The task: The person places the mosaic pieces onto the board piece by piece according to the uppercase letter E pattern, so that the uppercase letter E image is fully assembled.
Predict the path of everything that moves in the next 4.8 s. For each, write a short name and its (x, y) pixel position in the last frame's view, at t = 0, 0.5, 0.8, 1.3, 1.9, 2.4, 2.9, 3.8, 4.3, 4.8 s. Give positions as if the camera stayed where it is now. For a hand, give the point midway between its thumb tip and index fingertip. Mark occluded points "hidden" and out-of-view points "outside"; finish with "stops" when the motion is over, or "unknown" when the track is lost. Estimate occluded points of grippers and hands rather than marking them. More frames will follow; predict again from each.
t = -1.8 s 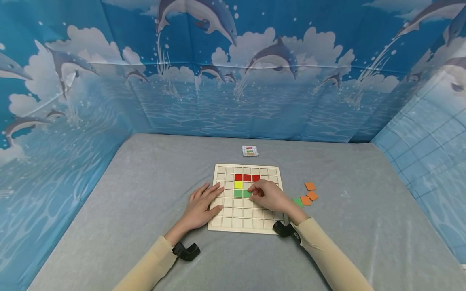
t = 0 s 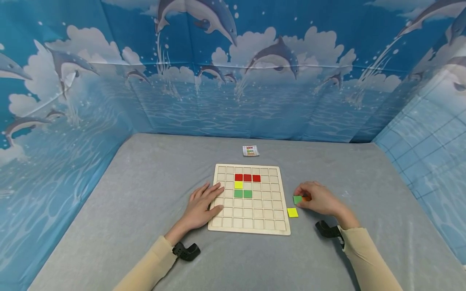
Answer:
green square tile: (298, 200) (296, 195) (289, 189) (263, 195) (257, 195) stops
right hand: (303, 201) (302, 194) (293, 189) (270, 196) (265, 195) (265, 195) (267, 197) (296, 213) (299, 212) (300, 211)

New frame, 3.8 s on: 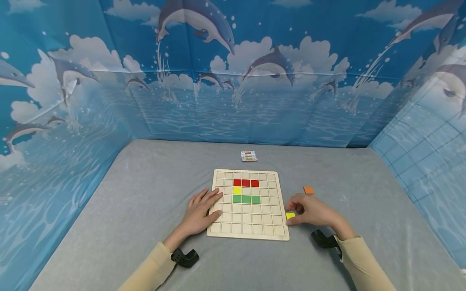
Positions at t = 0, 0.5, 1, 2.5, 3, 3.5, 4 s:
yellow square tile: (291, 216) (290, 215) (292, 213) (261, 210) (238, 208) stops
right hand: (294, 217) (297, 217) (298, 215) (269, 211) (246, 208) stops

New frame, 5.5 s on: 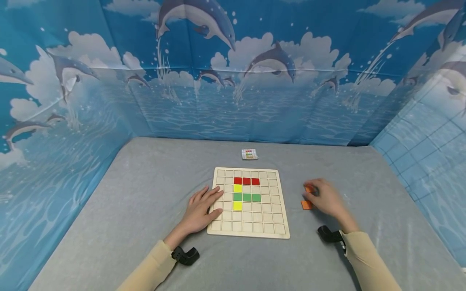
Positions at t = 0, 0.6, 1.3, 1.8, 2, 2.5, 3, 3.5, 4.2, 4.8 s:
orange square tile: (309, 189) (309, 188) (308, 190) (296, 190) (286, 194) (257, 208) (240, 214) stops
right hand: (311, 188) (318, 190) (317, 192) (302, 191) (291, 197) (264, 209) (249, 214) (244, 214) (247, 215) (266, 212)

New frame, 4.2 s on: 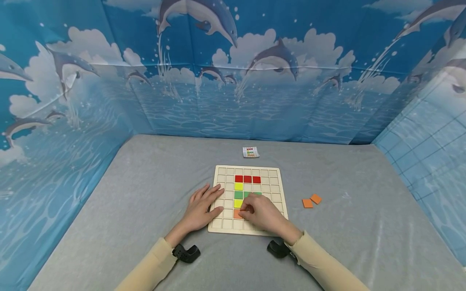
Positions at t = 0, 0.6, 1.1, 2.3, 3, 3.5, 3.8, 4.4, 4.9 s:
orange square tile: (307, 203) (307, 203) hidden (303, 206) (281, 203) (256, 210) (250, 213) stops
right hand: (248, 214) (267, 211) (305, 203) (310, 206) (289, 206) (265, 213) (258, 216) stops

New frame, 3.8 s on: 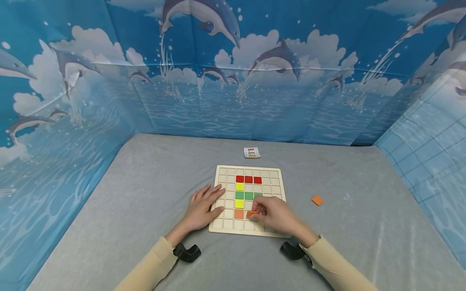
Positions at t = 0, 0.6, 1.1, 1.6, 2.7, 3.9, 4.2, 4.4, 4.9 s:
orange square tile: (317, 200) (317, 200) (317, 200) (317, 200) (319, 199) (305, 205) (303, 202) (302, 200) (279, 203)
right hand: (259, 216) (257, 214) (258, 215) (263, 217) (316, 197) (312, 206) (309, 203) (307, 201) (285, 207)

